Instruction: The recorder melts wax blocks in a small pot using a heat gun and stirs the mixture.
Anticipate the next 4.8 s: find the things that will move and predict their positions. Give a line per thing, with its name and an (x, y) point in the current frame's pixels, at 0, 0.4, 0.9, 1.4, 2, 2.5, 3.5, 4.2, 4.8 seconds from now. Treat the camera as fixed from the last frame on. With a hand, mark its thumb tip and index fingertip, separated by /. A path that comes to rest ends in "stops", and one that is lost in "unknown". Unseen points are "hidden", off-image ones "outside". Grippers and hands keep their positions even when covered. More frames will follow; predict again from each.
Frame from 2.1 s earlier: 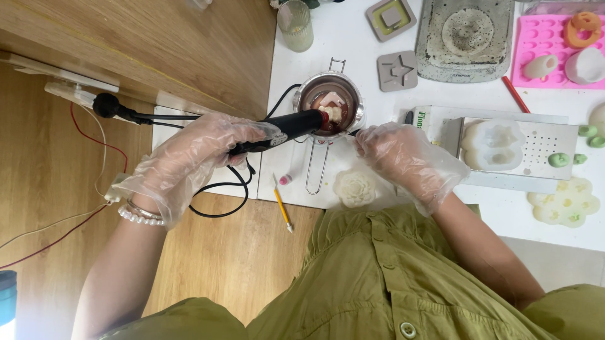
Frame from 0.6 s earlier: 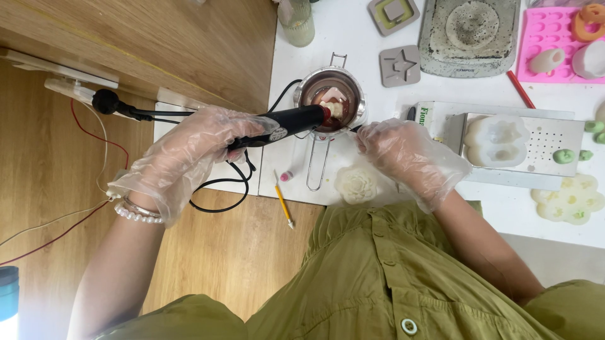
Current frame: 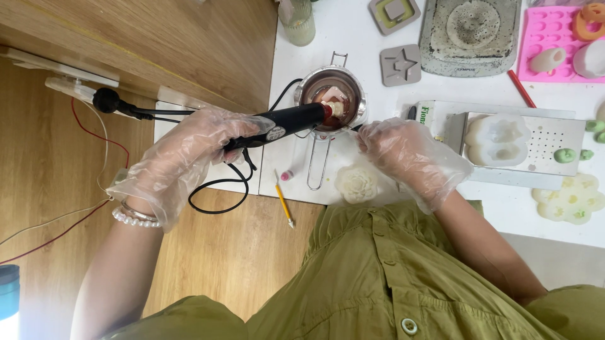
black heat gun: (277, 124) (276, 131) (294, 161) (291, 164) (303, 170) (296, 157) (295, 120) stops
thin metal stirring spoon: (348, 127) (347, 126) (359, 106) (359, 106) (359, 106) (359, 106) (347, 118) (357, 130) (354, 128)
left hand: (247, 124)/(259, 133) (248, 134)/(259, 142) (270, 184)/(281, 169) (297, 259)/(307, 247) (296, 133)/(315, 120) (327, 150)/(302, 126) (332, 119)/(310, 98) stops
right hand: (384, 123)/(377, 125) (358, 141)/(376, 138) (309, 149)/(282, 164) (303, 137)/(297, 151) (321, 127)/(303, 137) (345, 147)/(346, 191) (333, 119)/(339, 125) (372, 151)/(372, 147) (364, 147)/(355, 135)

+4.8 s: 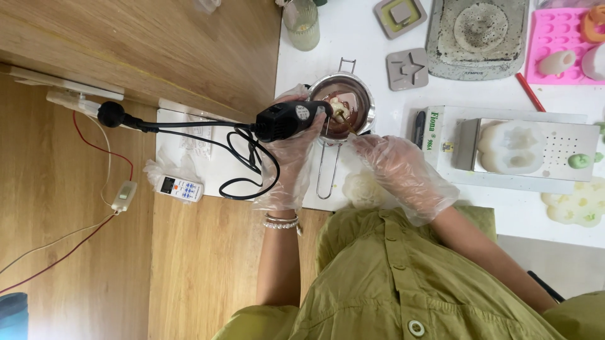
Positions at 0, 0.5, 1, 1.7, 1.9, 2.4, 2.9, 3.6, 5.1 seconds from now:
right hand: (361, 146)/(353, 135) (367, 148)/(367, 144) (371, 154)/(376, 153) (365, 154)/(360, 151) (360, 155)/(360, 146) (361, 156)/(355, 147) (357, 154)/(359, 147) (356, 157)/(361, 156) (381, 163)/(357, 145)

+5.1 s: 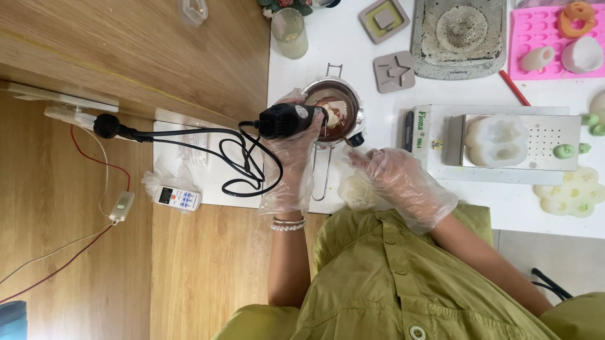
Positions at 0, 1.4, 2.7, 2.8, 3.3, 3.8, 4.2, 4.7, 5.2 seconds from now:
black heat gun: (288, 120) (295, 113) (279, 111) (278, 111) (284, 111) (290, 110) (288, 111) (279, 113) (278, 113)
thin metal stirring spoon: (345, 141) (345, 139) (344, 139) (344, 137) (347, 129) (354, 122) (353, 123) (351, 116) (352, 117)
left hand: (323, 117)/(301, 102) (331, 113)/(310, 97) (316, 108)/(288, 91) (316, 109)/(290, 93) (322, 114)/(297, 94) (329, 112)/(307, 95) (327, 110)/(304, 94) (318, 110)/(295, 95) (316, 111)/(291, 95)
right hand: (374, 167)/(349, 150) (371, 161)/(352, 142) (374, 159)/(345, 144) (376, 155)/(346, 143) (368, 152)/(359, 142) (373, 150)/(364, 140) (374, 147)/(368, 132) (363, 126)/(366, 140) (365, 123)/(362, 128)

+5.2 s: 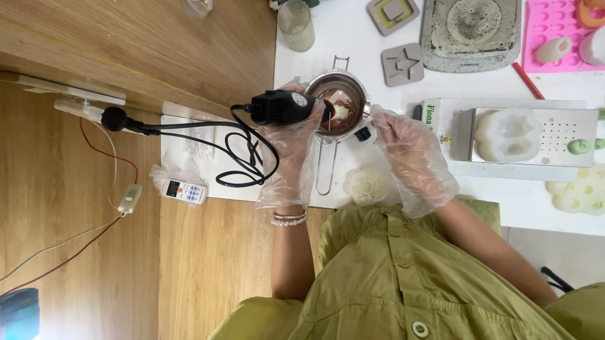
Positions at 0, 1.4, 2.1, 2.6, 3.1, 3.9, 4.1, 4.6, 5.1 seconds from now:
thin metal stirring spoon: (360, 111) (358, 107) (359, 109) (363, 102) (361, 102) (367, 131) (364, 130) (356, 125) (359, 121)
right hand: (374, 118)/(370, 123) (369, 106)/(365, 100) (373, 104)/(370, 111) (386, 92)/(381, 98) (381, 103)/(372, 112) (387, 144)/(393, 151) (387, 154)/(401, 154) (389, 149)/(386, 135) (386, 147)/(384, 142)

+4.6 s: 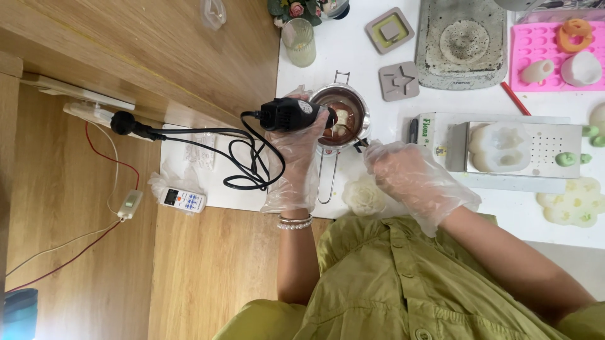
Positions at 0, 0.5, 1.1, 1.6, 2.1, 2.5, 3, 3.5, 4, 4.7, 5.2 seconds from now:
right hand: (388, 162)/(385, 149) (385, 160)/(382, 155) (388, 163)/(387, 156) (386, 155)/(385, 157) stops

